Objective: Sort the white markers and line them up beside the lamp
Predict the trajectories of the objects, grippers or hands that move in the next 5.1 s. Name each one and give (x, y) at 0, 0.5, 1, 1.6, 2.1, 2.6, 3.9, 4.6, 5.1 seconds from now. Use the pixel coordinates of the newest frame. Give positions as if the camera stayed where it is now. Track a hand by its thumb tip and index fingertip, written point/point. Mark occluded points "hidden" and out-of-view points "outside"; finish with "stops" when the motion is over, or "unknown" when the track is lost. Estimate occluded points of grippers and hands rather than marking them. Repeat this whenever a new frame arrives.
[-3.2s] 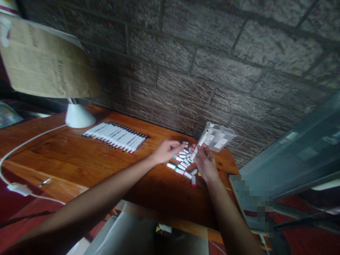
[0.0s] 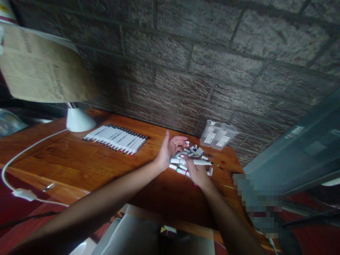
white marker: (194, 162) (191, 158) (211, 155) (215, 155) (213, 155) (210, 155) (206, 160) stops
white marker cap with green end: (175, 161) (173, 161) (198, 152) (203, 152) (200, 151) (197, 152) (193, 154) stops
white marker cap with green end: hidden hidden hidden hidden hidden hidden (173, 157) (177, 147) (178, 141)
white marker cap with yellowish end: (173, 166) (173, 166) (173, 166) (173, 166) (159, 168) (175, 165) stops
left hand: (168, 130)/(187, 141) (166, 131)/(182, 142) (169, 131)/(180, 139) (173, 162)/(173, 158) (159, 172)/(163, 170) (175, 148)/(172, 148) (173, 157)/(173, 158) (179, 150)/(179, 147) (179, 146)/(179, 140)
right hand: (185, 156)/(182, 162) (183, 153)/(182, 161) (203, 147)/(199, 157) (206, 146)/(203, 155) (204, 148)/(201, 157) (200, 148)/(196, 156) (198, 150)/(194, 159) stops

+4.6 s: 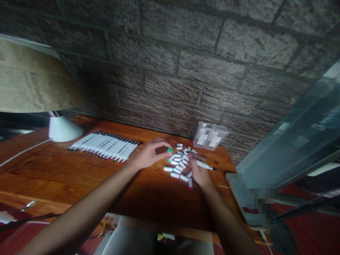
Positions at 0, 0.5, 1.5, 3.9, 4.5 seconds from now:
white marker cap with green end: (186, 157) (186, 157) (178, 158) hidden (178, 155)
left hand: (171, 154)/(172, 150) (171, 149)/(171, 143) (178, 163)/(175, 159) (159, 135)/(177, 140) (181, 160)/(182, 156)

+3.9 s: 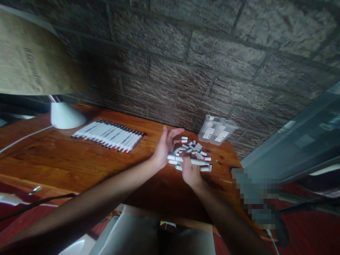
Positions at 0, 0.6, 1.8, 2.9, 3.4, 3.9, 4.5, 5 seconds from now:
white marker: hidden (202, 154) (167, 118) (185, 142) (184, 140) (184, 142) (183, 142) (178, 143)
white marker cap with green end: hidden hidden hidden (208, 135) (208, 135) (209, 136) (203, 140) (192, 143)
left hand: (167, 127)/(184, 134) (188, 154)/(189, 149) (166, 129)/(166, 131) (181, 148)/(180, 144) (179, 146)/(179, 143) (180, 146)/(179, 143) (178, 146)/(177, 142) (179, 147)/(176, 147)

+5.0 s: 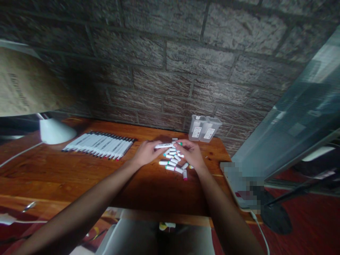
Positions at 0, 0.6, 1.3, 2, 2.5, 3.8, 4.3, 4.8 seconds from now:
white marker: (165, 145) (166, 148) (166, 148) (166, 149) (167, 149) (167, 153) (167, 152) (165, 155)
white marker cap with green end: (178, 144) (179, 145) (179, 145) (179, 146) (180, 147) (181, 150) (181, 150) (176, 156)
left hand: (166, 149)/(165, 149) (168, 152)/(166, 153) (169, 152)/(166, 154) (169, 152)/(166, 155) (169, 153)/(165, 156) (169, 156)/(162, 159) (169, 157)/(163, 159) (170, 160)/(170, 158)
right hand: (176, 146)/(175, 144) (173, 148)/(173, 146) (173, 148)/(172, 146) (173, 147)/(173, 147) (176, 144)/(176, 154) (175, 145)/(178, 159) (175, 146)/(177, 159) (169, 152)/(171, 161)

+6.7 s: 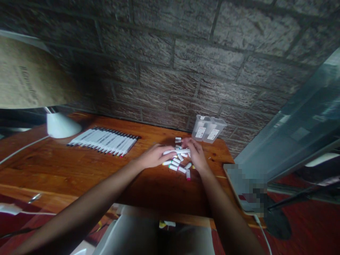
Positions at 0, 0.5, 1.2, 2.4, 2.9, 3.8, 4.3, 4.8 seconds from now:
white marker: (175, 152) (181, 161) (181, 159) (187, 143) (184, 144) (180, 145) (180, 147) (177, 144)
white marker cap with green end: hidden hidden hidden (175, 142) (172, 145) (168, 146) (168, 149) (165, 145)
white marker cap with green end: (186, 151) (193, 162) (191, 161) (200, 143) (198, 143) (192, 145) (192, 146) (190, 144)
left hand: (175, 156)/(176, 157) (179, 164)/(181, 164) (179, 162)/(181, 158) (171, 145)/(169, 150) (169, 146)/(171, 146) (173, 149)/(175, 145) (174, 152)/(175, 147) (171, 147)/(172, 147)
right hand: (187, 140)/(181, 143) (200, 136)/(187, 146) (200, 136)/(192, 150) (203, 135)/(202, 144) (201, 135)/(200, 145) (196, 137)/(197, 149) (196, 138)/(197, 149) (193, 138)/(194, 151)

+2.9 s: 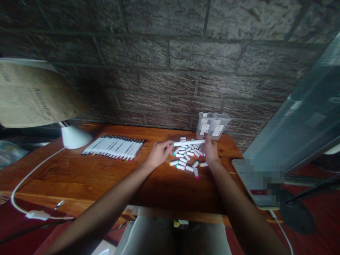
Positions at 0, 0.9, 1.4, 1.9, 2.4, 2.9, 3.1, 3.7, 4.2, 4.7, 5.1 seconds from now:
white marker: (189, 143) (185, 144) (185, 146) (182, 144) (183, 146) (182, 145) (183, 145) (184, 145) (185, 144) (185, 146) (182, 148)
white marker cap with green end: (177, 145) (173, 146) (173, 149) (170, 146) (170, 149) (170, 146) (172, 147) (172, 149) (173, 146) (174, 150) (172, 153)
white marker cap with green end: (202, 141) (197, 143) (197, 144) (194, 142) (199, 143) (198, 143) (195, 144) (196, 142) stops
left hand: (174, 146)/(176, 146) (179, 149)/(180, 145) (179, 152)/(180, 147) (176, 147)/(177, 147) (177, 149)/(176, 151) (177, 148)/(177, 146) (178, 150)/(178, 147) (178, 150)/(179, 148) (177, 151)/(179, 145) (180, 154)/(178, 154) (180, 155)/(181, 153)
right hand: (205, 133)/(205, 142) (201, 135)/(202, 146) (200, 136)/(202, 147) (197, 136)/(200, 148) (197, 136)/(198, 149) (196, 137)/(196, 148) (197, 136)/(198, 148) (198, 135)/(201, 148) (198, 135)/(202, 147) (200, 135)/(202, 146) (195, 136)/(197, 148)

